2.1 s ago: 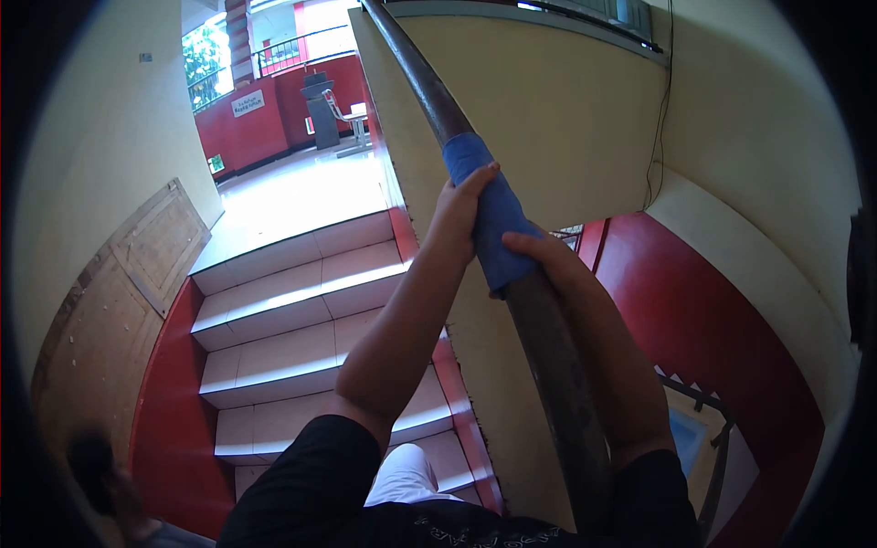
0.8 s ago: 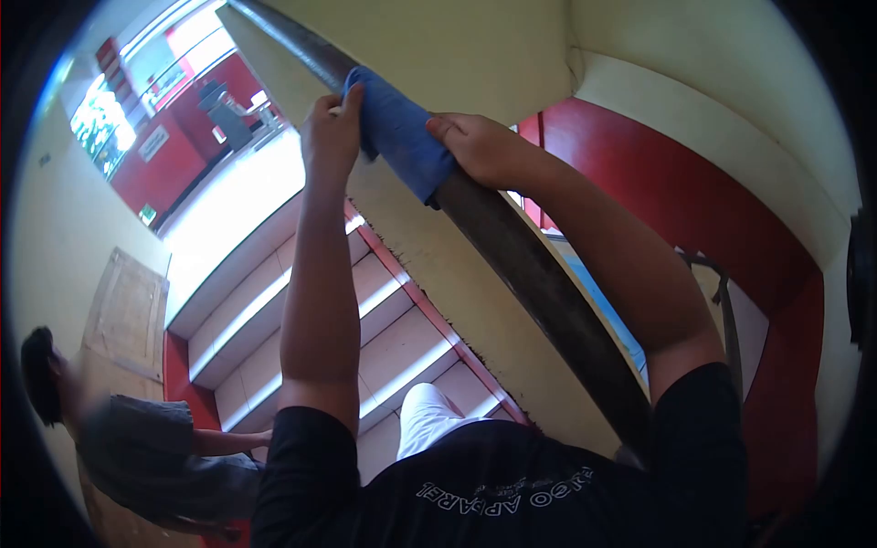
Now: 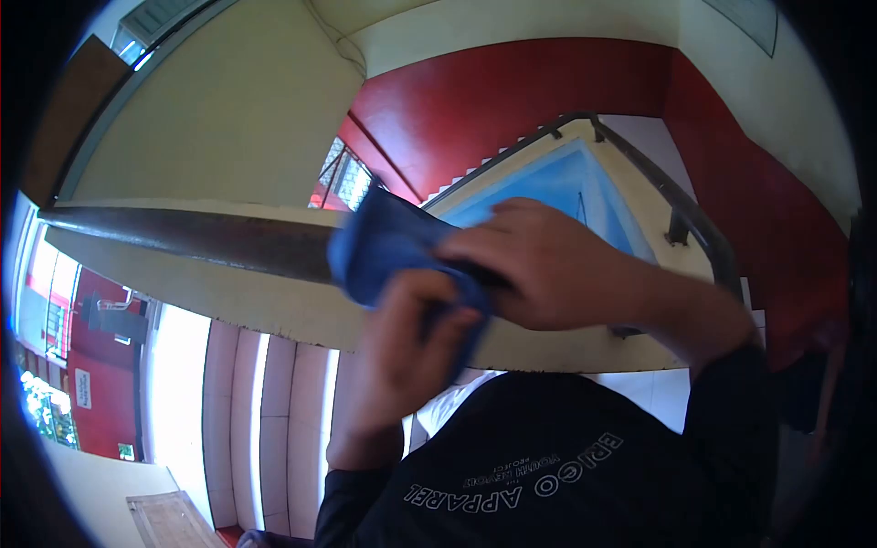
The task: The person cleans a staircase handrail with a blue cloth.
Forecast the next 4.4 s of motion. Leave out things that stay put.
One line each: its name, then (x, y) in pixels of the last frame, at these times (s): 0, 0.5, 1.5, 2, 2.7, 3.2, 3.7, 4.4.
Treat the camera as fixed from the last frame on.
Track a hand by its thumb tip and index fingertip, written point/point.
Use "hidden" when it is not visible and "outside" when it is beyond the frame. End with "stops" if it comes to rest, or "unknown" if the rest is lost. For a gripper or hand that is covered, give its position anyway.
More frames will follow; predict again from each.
blue cloth: (397, 253) (656, 247) (567, 353) (593, 354) (569, 342) (581, 359) (550, 356) (584, 356)
left hand: (457, 309)/(438, 289) (646, 230)/(630, 185) (502, 353)/(520, 324) (537, 316)/(555, 289) (515, 378)/(515, 347) (522, 351)/(527, 325) (475, 350)/(480, 311) (435, 329)/(424, 317)
right hand: (478, 298)/(447, 242) (617, 288)/(699, 224) (633, 352)/(625, 331) (657, 338)/(645, 308) (612, 363)/(638, 333) (647, 340)/(682, 308) (639, 331)/(666, 270) (581, 328)/(617, 271)

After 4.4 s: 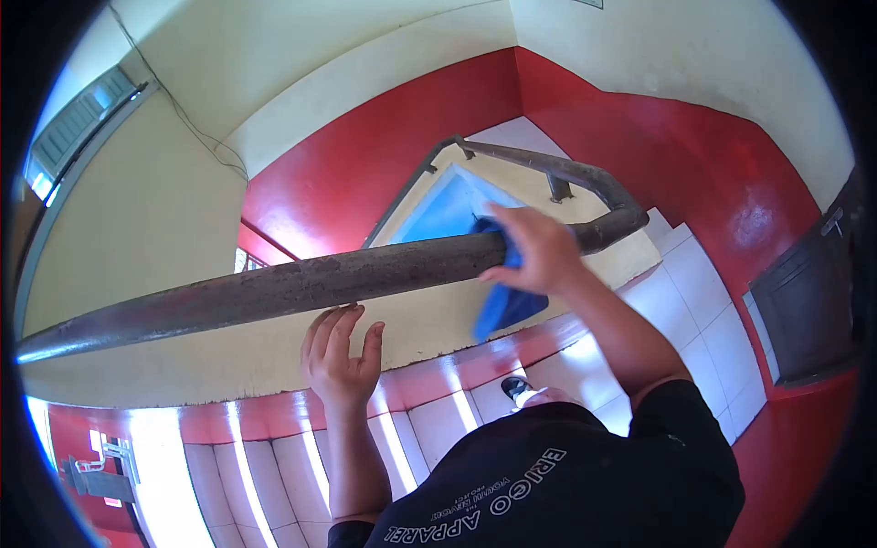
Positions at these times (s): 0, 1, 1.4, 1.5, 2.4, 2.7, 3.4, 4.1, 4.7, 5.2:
blue cloth: (507, 290) (622, 213) (602, 222) (601, 236) (672, 214) (649, 159) (557, 169) (543, 153) (535, 168) (573, 179)
left hand: (373, 323)/(359, 312) (375, 313)/(359, 305) (373, 312)/(355, 301) (370, 313)/(354, 303) (621, 239)/(591, 222) (615, 238)/(580, 229) (645, 195)/(622, 191) (631, 173)/(606, 187) (638, 193)/(609, 188) (636, 198)/(611, 197)
right hand: (492, 271)/(496, 212) (644, 226)/(639, 207) (606, 232)/(599, 209) (609, 228)/(599, 206) (686, 183)/(673, 177) (671, 186)/(657, 169) (559, 156)/(548, 154) (555, 158)/(542, 159) (519, 151)/(519, 166) (552, 168)/(539, 172)

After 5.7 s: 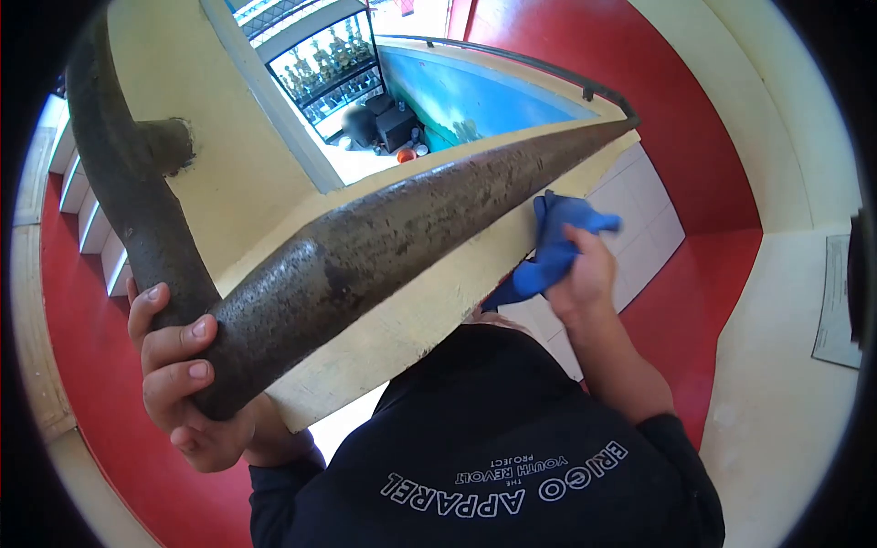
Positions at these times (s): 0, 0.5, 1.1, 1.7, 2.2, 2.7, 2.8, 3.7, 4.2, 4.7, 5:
blue cloth: (554, 247) (561, 278) (586, 121) (551, 128) (530, 151) (590, 142) (590, 139) (661, 120) (568, 135) (571, 142) (574, 141)
left hand: (181, 433)/(199, 359) (185, 425)/(203, 361) (185, 430)/(203, 371) (166, 434)/(170, 360) (259, 447)/(200, 403) (510, 286)/(471, 289) (509, 293)/(462, 293) (465, 301)/(447, 312) (476, 303)/(450, 310) (469, 295)/(447, 296) (469, 292)/(454, 286)
right hand: (557, 228)/(550, 207) (619, 269)/(587, 231) (592, 138)/(582, 125) (559, 141)/(550, 128) (532, 194)/(542, 144) (586, 168)/(589, 125) (592, 170)/(586, 123) (706, 121)/(668, 84) (601, 170)/(574, 122) (593, 152)/(535, 137) (591, 131)/(527, 158)

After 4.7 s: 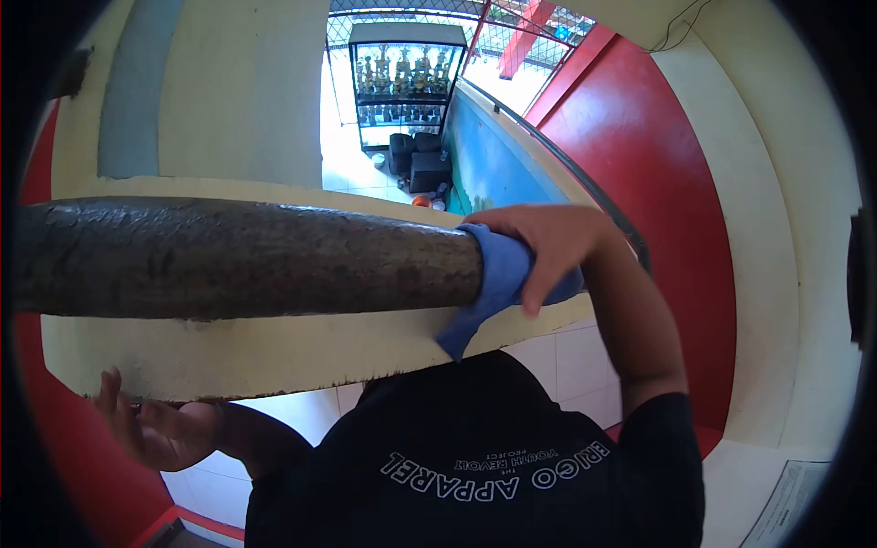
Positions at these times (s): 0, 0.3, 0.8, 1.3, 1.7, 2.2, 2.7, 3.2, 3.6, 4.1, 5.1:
blue cloth: (500, 278) (503, 279) (450, 260) (443, 273) (456, 273) (465, 270) (463, 266) (503, 336) (460, 352) (433, 315) (467, 275)
left hand: (136, 411)/(111, 391) (137, 407)/(120, 388) (142, 427)/(125, 397) (135, 418)/(123, 393) (131, 410)/(117, 381) (129, 413)/(116, 381) (362, 359)/(328, 329) (469, 361)/(466, 349) (435, 364)/(424, 341) (354, 308)/(347, 295) (285, 322)/(376, 220)
right hand: (524, 315)/(453, 244) (532, 278)/(425, 269) (426, 347)/(381, 176) (435, 291)/(435, 214) (443, 307)/(455, 212) (491, 294)/(509, 237) (484, 303)/(511, 233) (501, 300)/(474, 231) (383, 282)/(394, 214) (446, 315)/(451, 217) (468, 279)/(425, 206)

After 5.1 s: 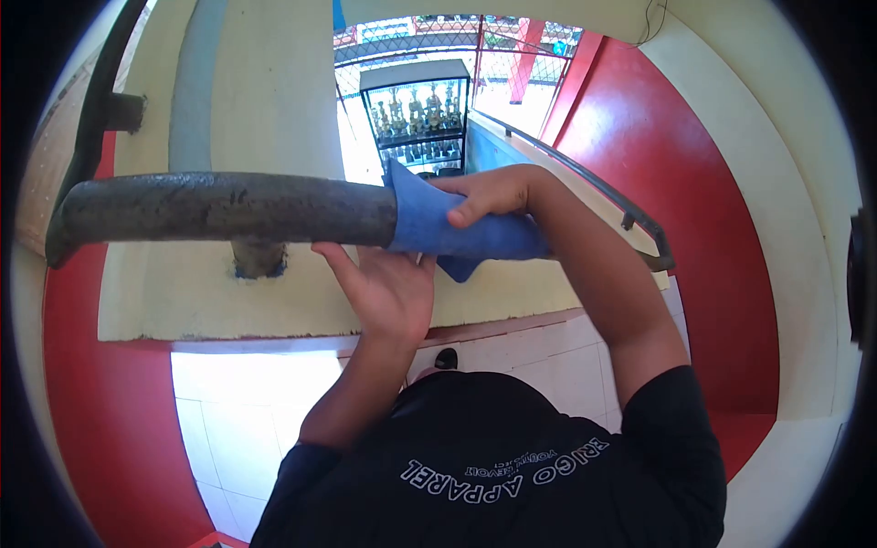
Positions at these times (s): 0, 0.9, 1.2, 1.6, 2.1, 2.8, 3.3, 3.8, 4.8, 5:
blue cloth: (449, 226) (538, 246) (584, 237) (596, 256) (622, 241) (585, 286) (616, 261) (626, 274) (609, 287) (618, 281)
left hand: (310, 245)/(378, 196) (365, 238)/(305, 154) (372, 218)/(298, 136) (356, 196)/(288, 137) (357, 177)/(310, 135) (330, 179)/(301, 158) (345, 172)/(317, 156) (419, 160)/(364, 151) (505, 326)/(475, 297) (520, 304)/(493, 292)
right hand: (445, 222)/(421, 194) (558, 220)/(569, 203) (591, 227)/(616, 214) (604, 240)/(608, 232) (618, 244)/(626, 244) (557, 296)/(558, 284) (604, 283)/(607, 270) (614, 290)/(617, 284) (609, 313)/(608, 291) (617, 292)/(617, 275)

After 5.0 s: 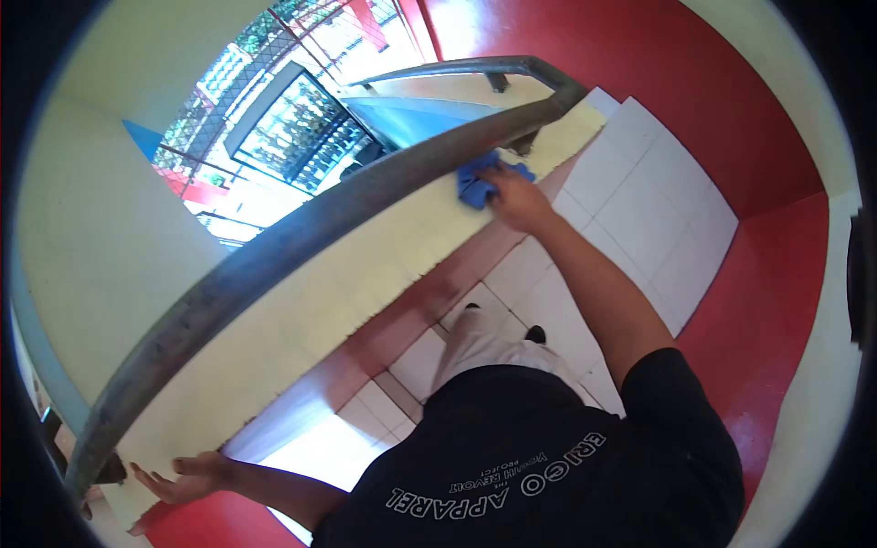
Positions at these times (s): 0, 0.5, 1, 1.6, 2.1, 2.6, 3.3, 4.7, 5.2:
blue cloth: (485, 179) (286, 241) (497, 185) (613, 183) (539, 153) (545, 159) (547, 115) (379, 168) (191, 197)
left hand: (168, 454)/(135, 467) (163, 463)/(145, 446) (162, 458)/(150, 443) (299, 226)/(259, 197) (286, 193)/(263, 176) (282, 190)/(265, 182) (276, 195)/(262, 190) (280, 194)/(255, 190) (206, 253)/(187, 217)
right hand: (495, 196)/(478, 172) (328, 339)/(290, 315) (538, 215)/(519, 195) (653, 173)/(628, 156) (485, 157)/(478, 141) (509, 163)/(504, 152) (526, 112)/(523, 127) (359, 204)/(353, 186) unknown

